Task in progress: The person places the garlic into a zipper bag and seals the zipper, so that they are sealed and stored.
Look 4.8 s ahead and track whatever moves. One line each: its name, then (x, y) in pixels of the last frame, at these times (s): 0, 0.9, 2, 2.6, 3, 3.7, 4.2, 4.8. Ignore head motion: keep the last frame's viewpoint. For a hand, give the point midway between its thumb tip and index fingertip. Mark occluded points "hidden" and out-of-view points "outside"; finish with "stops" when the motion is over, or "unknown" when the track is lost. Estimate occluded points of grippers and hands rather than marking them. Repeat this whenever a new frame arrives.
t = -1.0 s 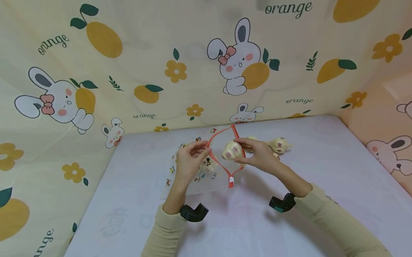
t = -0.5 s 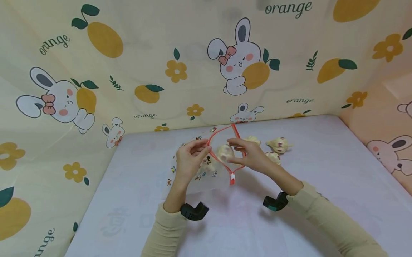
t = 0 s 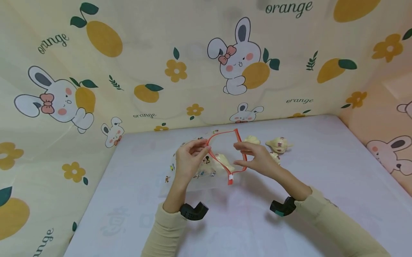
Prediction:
clear cartoon-print zipper bag with red seal: (205, 164) (207, 151) (206, 154) stops
garlic bulb with purple marks: (220, 161) (207, 159) (211, 163) stops
white garlic bulb: (274, 157) (274, 157) (270, 161) (270, 161) (270, 160) (269, 158) (266, 154) (261, 148)
left hand: (213, 145) (197, 129) (199, 134) stops
right hand: (238, 155) (269, 153) (277, 157) (274, 159) (275, 159) (274, 156) (271, 152) (265, 147)

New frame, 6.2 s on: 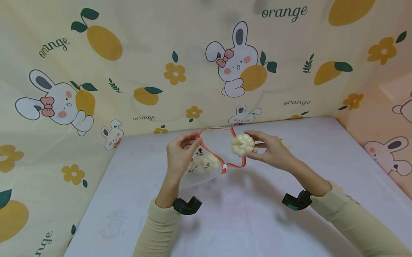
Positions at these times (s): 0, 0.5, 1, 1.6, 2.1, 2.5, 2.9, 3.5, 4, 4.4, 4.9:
white garlic bulb: (243, 145) (232, 147) (224, 148) (227, 163) stops
right hand: (248, 145) (239, 146) (231, 148) (225, 148) (237, 150) (248, 148) (259, 147) (270, 142) (277, 138) stops

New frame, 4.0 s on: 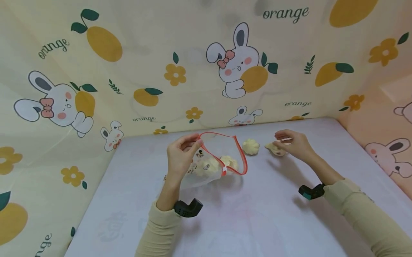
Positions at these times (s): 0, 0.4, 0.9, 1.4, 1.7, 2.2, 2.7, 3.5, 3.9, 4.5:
garlic bulb with purple marks: (277, 148) (277, 148) (277, 148) (277, 148) (277, 148) (277, 148) (278, 146) (273, 143) (267, 143) (263, 142)
right hand: (278, 140) (281, 138) (281, 141) (281, 143) (281, 145) (281, 146) (282, 144) (277, 142) (273, 142) (269, 141)

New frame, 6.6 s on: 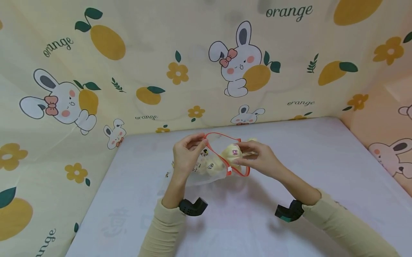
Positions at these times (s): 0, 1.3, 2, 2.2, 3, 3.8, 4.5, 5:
clear cartoon-print zipper bag with red seal: (212, 162) (210, 164) (209, 161) (209, 161) (208, 157) (208, 158) (205, 153) (205, 153)
white garlic bulb: hidden hidden (229, 165) (229, 165) (228, 158) (228, 157) (230, 152) (230, 153)
left hand: (210, 138) (209, 138) (206, 134) (206, 134) (204, 131) (203, 132) (198, 126) (197, 125)
right hand: (239, 153) (228, 156) (251, 153) (256, 150) (263, 145) (261, 142) stops

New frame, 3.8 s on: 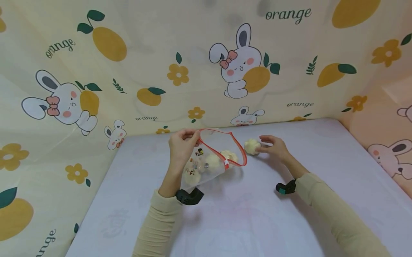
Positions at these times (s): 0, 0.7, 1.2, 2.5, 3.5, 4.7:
white garlic bulb: (252, 146) (253, 146) (252, 144) (252, 139) (247, 139) (230, 144)
left hand: (203, 132) (198, 126) (197, 126) (199, 128) stops
right hand: (261, 143) (259, 145) (259, 145) (259, 138) (255, 139) (237, 145)

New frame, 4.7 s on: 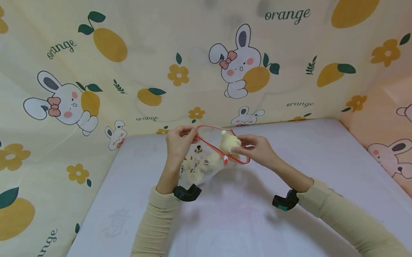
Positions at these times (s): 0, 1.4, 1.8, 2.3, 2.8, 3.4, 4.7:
clear cartoon-print zipper bag with red seal: (207, 156) (207, 156) (206, 157) (208, 157) (209, 159) (214, 163) (209, 168)
white garlic bulb: hidden (230, 157) (230, 157) (231, 158) (231, 158) (232, 160) (236, 169)
left hand: (201, 128) (200, 129) (200, 129) (201, 130) (204, 132) (211, 137) (237, 151)
right hand: (237, 145) (245, 146) (253, 147) (254, 155) (253, 159) stops

